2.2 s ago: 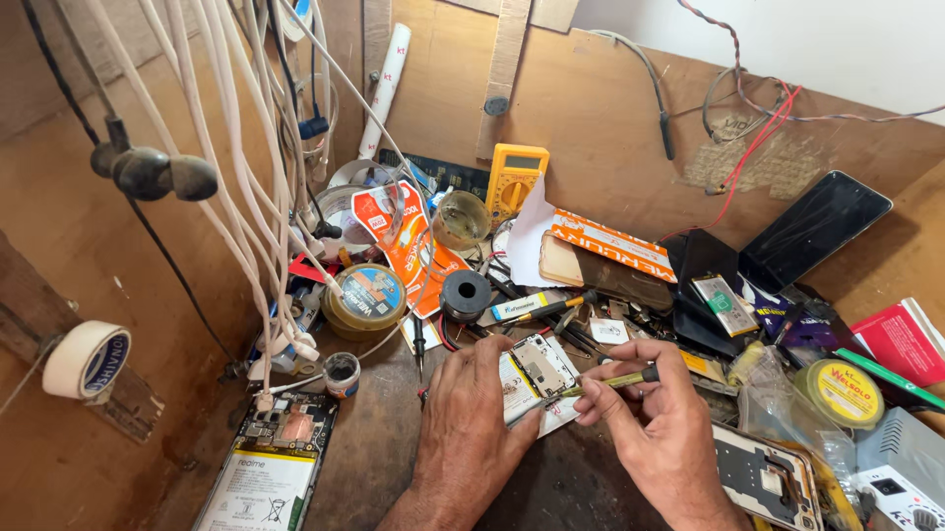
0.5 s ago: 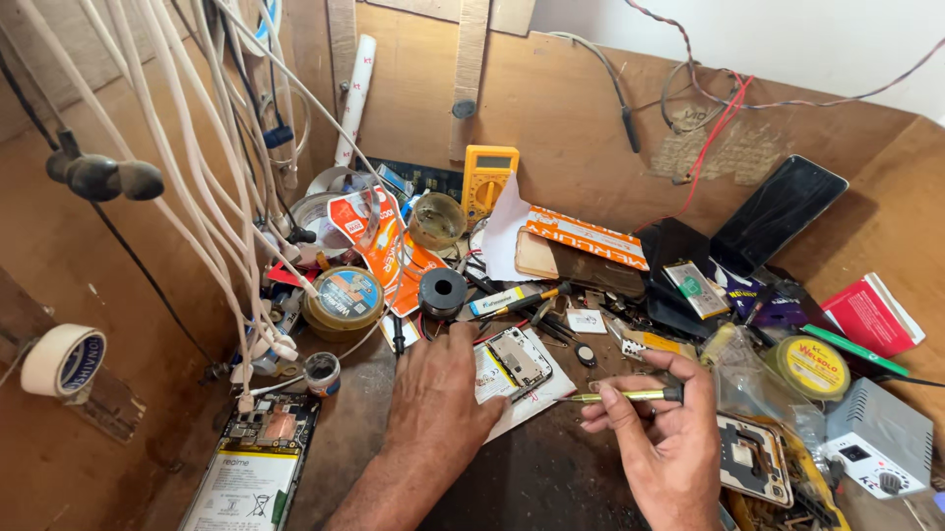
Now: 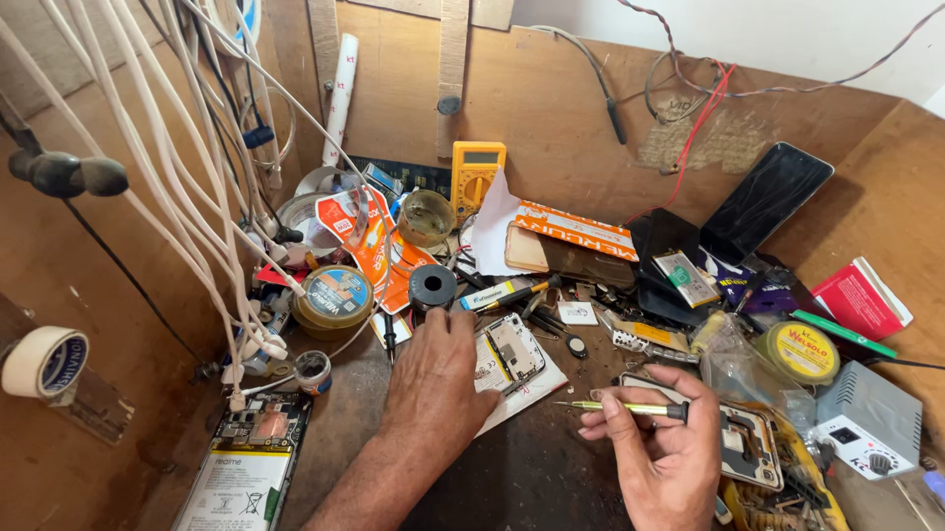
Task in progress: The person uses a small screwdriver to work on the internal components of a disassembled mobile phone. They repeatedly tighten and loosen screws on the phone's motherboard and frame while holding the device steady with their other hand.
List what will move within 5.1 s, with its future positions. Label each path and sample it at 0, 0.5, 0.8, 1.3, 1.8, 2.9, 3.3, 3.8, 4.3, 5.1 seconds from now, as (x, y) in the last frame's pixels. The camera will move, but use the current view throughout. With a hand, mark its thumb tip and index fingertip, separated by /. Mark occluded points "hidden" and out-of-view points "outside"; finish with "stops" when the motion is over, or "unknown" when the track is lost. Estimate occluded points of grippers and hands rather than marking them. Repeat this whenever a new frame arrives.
small yellow screwdriver with black cap: (629, 409) (634, 412) (641, 413) (641, 415) (554, 344) (580, 357) (579, 356) (579, 352) (562, 334) (570, 327)
opened phone with white battery and metal shield: (489, 367) (527, 357) (550, 358) (529, 346) (439, 359) (470, 374) (476, 372) (481, 355) (439, 368) (439, 368)
left hand: (490, 400)/(472, 325) (483, 373)/(490, 337) (490, 394)/(504, 366) (488, 364)/(492, 335) (445, 355)/(422, 323) (482, 375)/(456, 337) (493, 381)/(463, 335) (500, 405)/(470, 328) (522, 323)/(527, 317) (522, 320)/(511, 306)
right hand: (614, 402)/(653, 372) (615, 407)/(660, 378) (621, 406)/(667, 374) (626, 404)/(668, 375) (539, 350)/(538, 346) (560, 356)/(580, 377) (556, 361)/(563, 367) (556, 354)/(561, 360) (538, 336)/(540, 339) (541, 316)/(546, 302)

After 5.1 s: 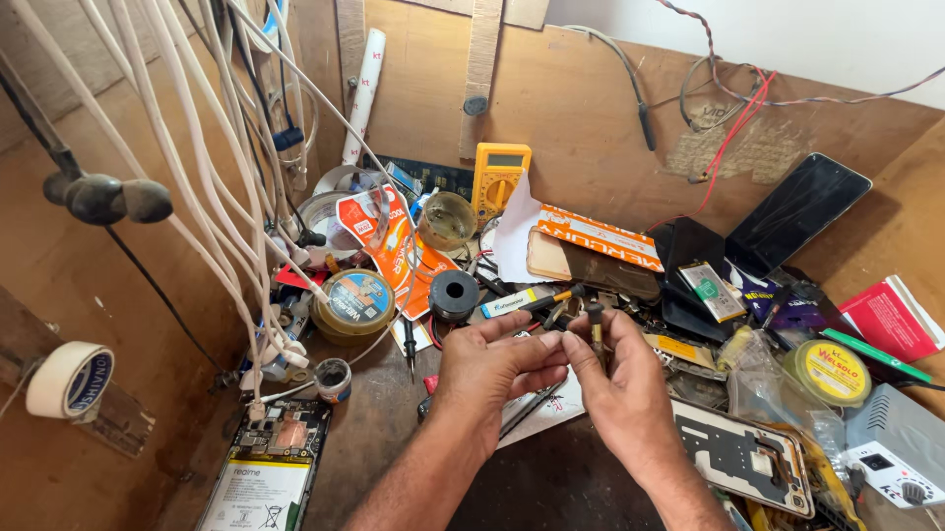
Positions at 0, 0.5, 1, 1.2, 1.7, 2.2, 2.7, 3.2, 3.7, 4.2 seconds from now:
small yellow screwdriver with black cap: (598, 347) (597, 351) (637, 338) (649, 342) (635, 348) (632, 351) (624, 361) (640, 353) (645, 355) (623, 364)
left hand: (548, 337)/(534, 320) (552, 329)/(537, 324) (541, 328)/(530, 329) (538, 329)/(520, 328) (538, 333)/(513, 329) (541, 337)/(513, 331) (541, 341)/(507, 334) (541, 343)/(514, 336) (530, 333)/(536, 347) (513, 391)/(486, 342)
right hand: (568, 334)/(572, 319) (572, 333)/(575, 331) (613, 337)/(619, 319) (625, 340)/(684, 304) (611, 348)/(674, 312) (608, 353)/(666, 318) (596, 357)/(647, 337) (620, 345)/(666, 331) (631, 345)/(671, 332) (610, 356)/(654, 323)

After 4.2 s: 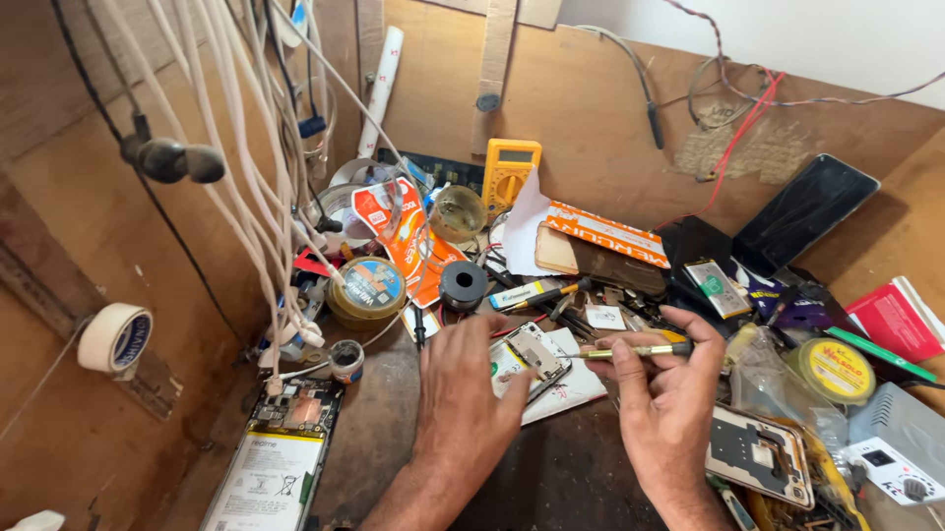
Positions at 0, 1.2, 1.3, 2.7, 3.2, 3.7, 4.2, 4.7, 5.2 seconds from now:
small yellow screwdriver with black cap: (632, 353) (603, 368) (602, 368) (578, 344) stops
opened phone with white battery and metal shield: (511, 372) (496, 374) stops
left hand: (524, 377)/(499, 328) (523, 402)/(483, 326) stops
right hand: (620, 345)/(663, 314) (593, 368)/(626, 328) (591, 367)/(626, 330) (566, 348)/(590, 313) (558, 353)/(572, 312) (558, 350)/(588, 308) (565, 355)/(587, 316) (560, 353)/(584, 309) (558, 351)/(579, 311)

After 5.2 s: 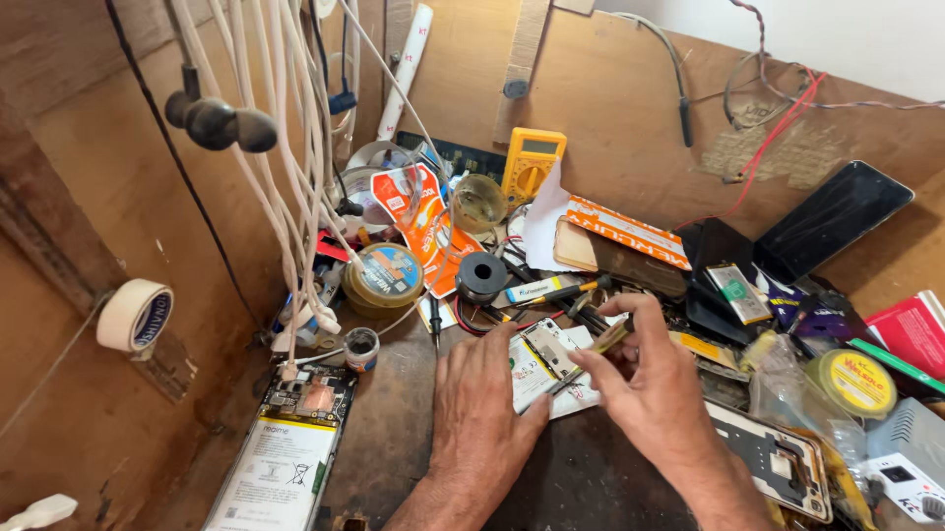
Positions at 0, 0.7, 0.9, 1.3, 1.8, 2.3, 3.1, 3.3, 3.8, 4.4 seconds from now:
small yellow screwdriver with black cap: (602, 345) (605, 347) (609, 349) (622, 353) (631, 357) (626, 358) (603, 351) stops
right hand: (582, 353)/(607, 312) (584, 355)/(610, 311) (586, 356)/(611, 307) (598, 351)/(633, 320) (608, 358)/(645, 321) (600, 358)/(637, 320) (596, 348)/(625, 297) (606, 344)/(631, 290) (597, 341)/(624, 332) (612, 344)/(637, 290)

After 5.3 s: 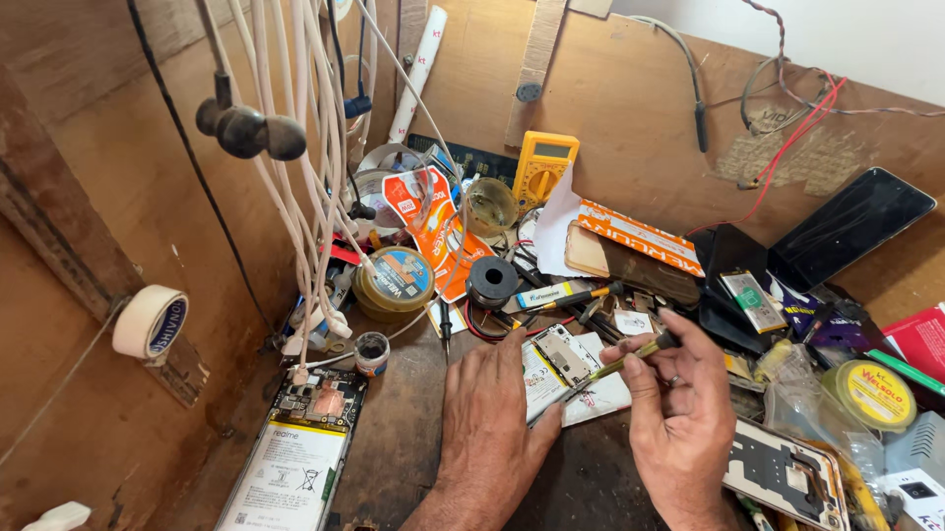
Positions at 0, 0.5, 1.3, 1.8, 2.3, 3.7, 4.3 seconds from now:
small yellow screwdriver with black cap: (628, 360) (603, 376) (580, 372) (637, 359) (659, 371) stops
right hand: (631, 360)/(665, 315) (589, 387)/(597, 376) (579, 390)/(590, 370) (618, 366)/(630, 350) (648, 383)/(658, 366) (649, 382)/(630, 339) (649, 384)/(632, 339)

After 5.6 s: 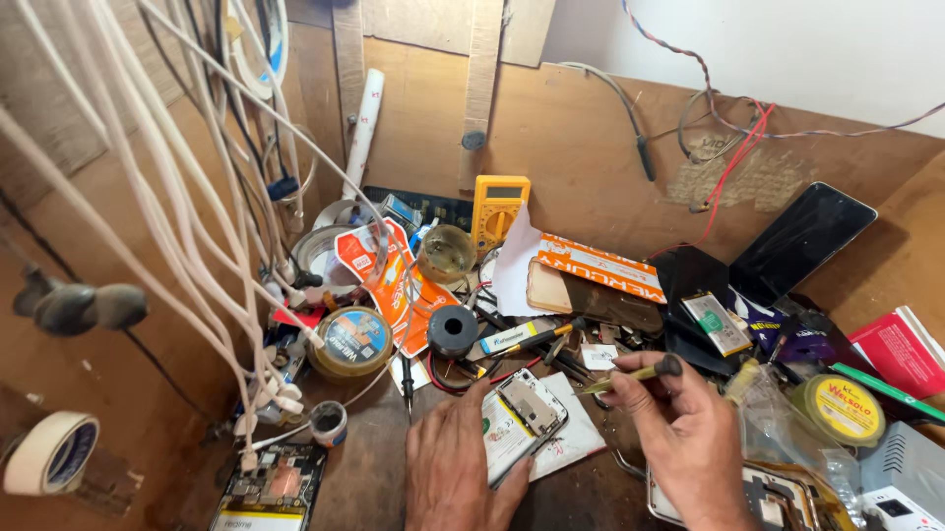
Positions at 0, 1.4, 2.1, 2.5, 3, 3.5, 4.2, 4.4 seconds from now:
small yellow screwdriver with black cap: (628, 379) (623, 405) (614, 401) (629, 391) (610, 388) (610, 379) (643, 414) (632, 415)
left hand: (523, 466)/(477, 379) (519, 477)/(484, 392) stops
right hand: (619, 384)/(623, 367) (608, 412)/(649, 362) (591, 399)/(637, 355) (612, 386)/(661, 344) (596, 389)/(635, 343) (614, 368)/(660, 319) (616, 429)/(622, 410) (609, 430)/(607, 403)

